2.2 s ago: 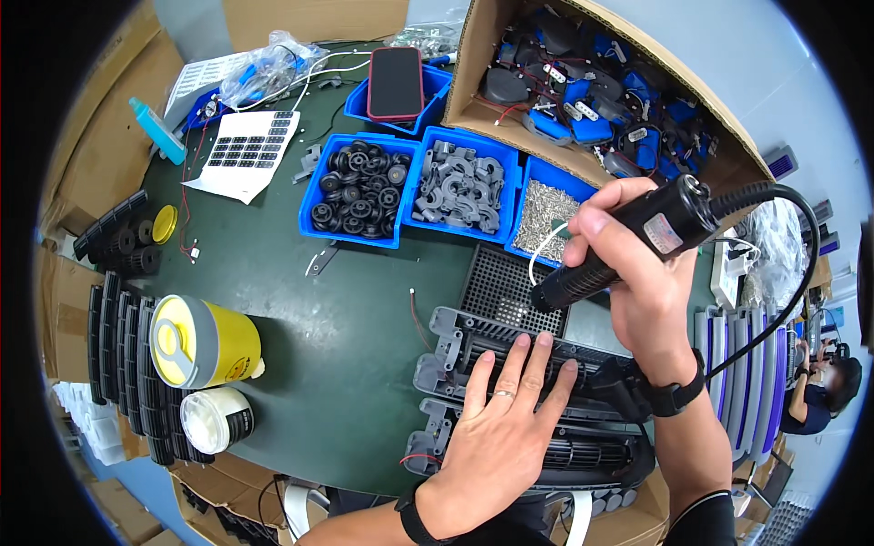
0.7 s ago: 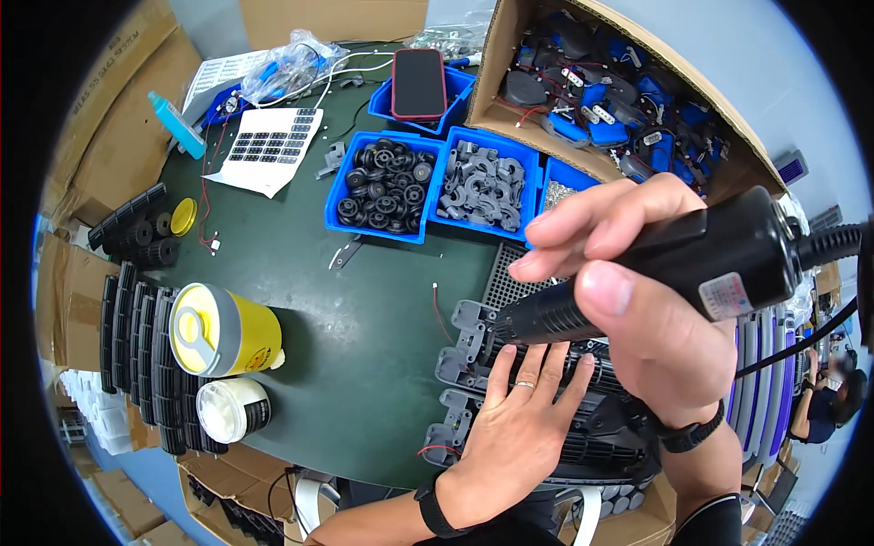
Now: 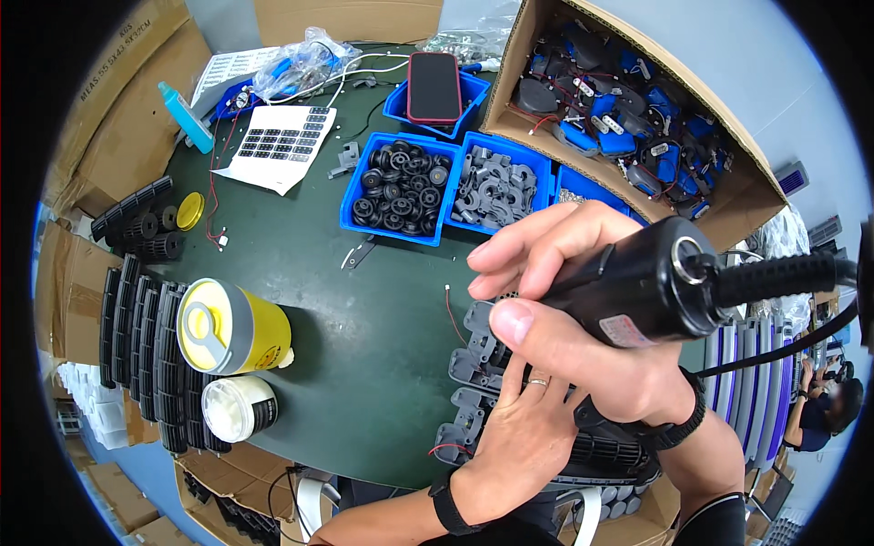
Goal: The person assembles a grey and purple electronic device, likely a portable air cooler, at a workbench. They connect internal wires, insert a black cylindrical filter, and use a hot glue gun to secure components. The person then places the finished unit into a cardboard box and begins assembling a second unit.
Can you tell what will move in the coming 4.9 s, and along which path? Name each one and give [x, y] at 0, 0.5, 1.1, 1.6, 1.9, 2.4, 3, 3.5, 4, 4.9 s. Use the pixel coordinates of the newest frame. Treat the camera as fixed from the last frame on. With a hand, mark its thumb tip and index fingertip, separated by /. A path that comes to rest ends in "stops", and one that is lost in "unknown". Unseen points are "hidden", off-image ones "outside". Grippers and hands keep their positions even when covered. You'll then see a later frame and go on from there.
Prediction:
black electric screwdriver: [621, 289] [661, 300] [663, 265] [658, 265] [663, 266] [701, 306] [617, 328] [597, 362] [596, 336] [682, 266]
left hand: [565, 424]/[581, 380] [563, 421]/[580, 377] [545, 424]/[592, 366] unknown
right hand: [504, 322]/[531, 292] [545, 353]/[573, 292] [611, 265]/[626, 243] [606, 263]/[619, 245] [613, 263]/[627, 244] [645, 323]/[665, 272] [511, 371]/[543, 316] [490, 396]/[506, 362] [511, 396]/[515, 360] [630, 268]/[648, 241]

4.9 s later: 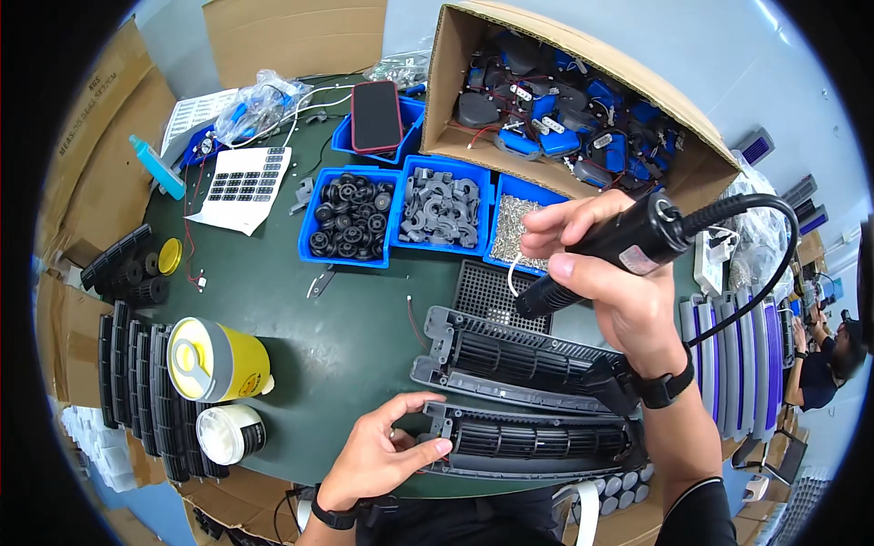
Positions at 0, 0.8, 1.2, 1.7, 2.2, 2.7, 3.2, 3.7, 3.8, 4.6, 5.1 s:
black electric screwdriver: [608, 254] [585, 254] [583, 256] [672, 308] [623, 399] [598, 406] [649, 284] [584, 257] [584, 257] [651, 277] [621, 445]
left hand: [447, 443]/[438, 401] [452, 444]/[422, 379] [455, 447]/[420, 388] [464, 435]/[427, 387] [468, 433]/[434, 387] [469, 432]/[436, 385] [463, 427]/[432, 387] [460, 436]/[432, 394] [461, 438]/[431, 394] [460, 426]/[430, 393] [469, 415]/[442, 385]
right hand: [553, 265]/[568, 235] [533, 265]/[546, 240] [529, 264]/[546, 242] [644, 330]/[655, 276] [518, 470]/[553, 413] [472, 488]/[500, 449] [593, 314]/[617, 265] [532, 265]/[544, 240] [533, 265]/[543, 239] [602, 288]/[625, 244] [537, 516]/[567, 479]

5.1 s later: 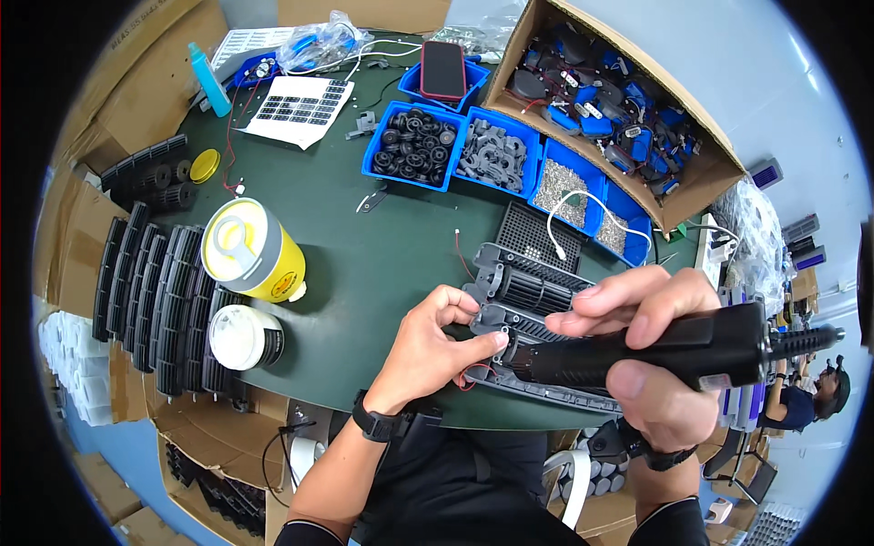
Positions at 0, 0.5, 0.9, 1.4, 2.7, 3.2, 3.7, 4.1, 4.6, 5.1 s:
black electric screwdriver: [653, 354] [620, 357] [626, 397] [710, 344] hidden [665, 336] stops
grey fan housing with black rotor: [563, 299] [563, 299] [563, 299] [563, 299] [705, 265] [664, 298] [670, 300] [670, 300] [670, 300] [624, 277]
grey fan housing with black rotor: [560, 369] [558, 365] [555, 363] [561, 365] [606, 344] [610, 279] [623, 286] [623, 286] [623, 286] [572, 263]
left hand: [503, 338]/[477, 311] [505, 339]/[479, 311] [502, 336]/[477, 306] [488, 333]/[469, 297] [596, 288]/[532, 192] [649, 230]/[656, 115] [607, 203]/[601, 162] [566, 295]/[569, 278] [525, 341]/[514, 319] [557, 318]/[552, 261]
right hand: [613, 375]/[640, 329] [555, 378]/[588, 342] [549, 456]/[581, 428] [745, 277]/[720, 288] [711, 257]/[713, 267] [666, 298]/[671, 292] [761, 271]/[766, 254] [637, 334]/[647, 330] [643, 368]/[662, 342] [576, 338]/[597, 285]

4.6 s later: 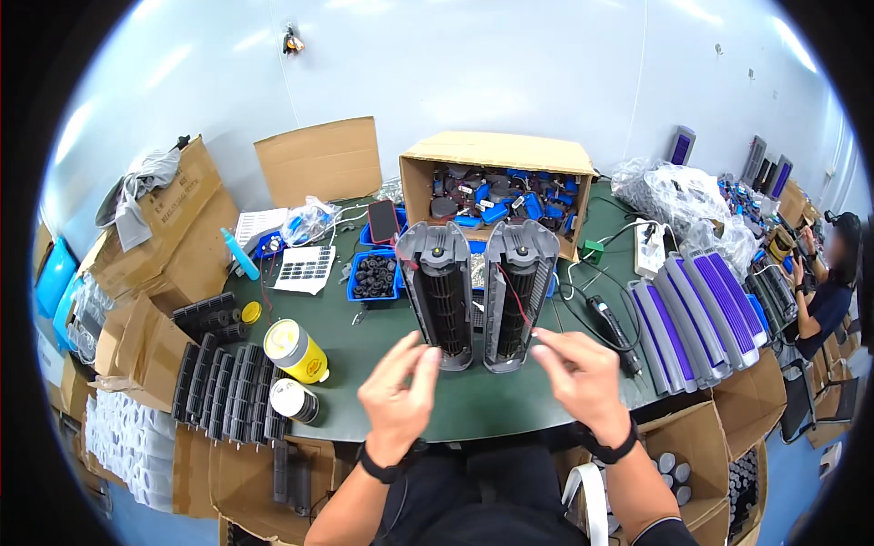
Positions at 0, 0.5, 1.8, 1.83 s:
grey fan housing with black rotor: [516, 295] [520, 303] [538, 317] [537, 319]
grey fan housing with black rotor: [442, 295] [455, 305] [464, 304] [462, 305]
left hand: [429, 351]/[421, 342] [472, 345]/[464, 314] [450, 361]/[457, 346] [450, 360]/[457, 344]
right hand: [536, 350]/[540, 326] [501, 357]/[513, 319] [517, 409]/[534, 359] [517, 408]/[535, 359]

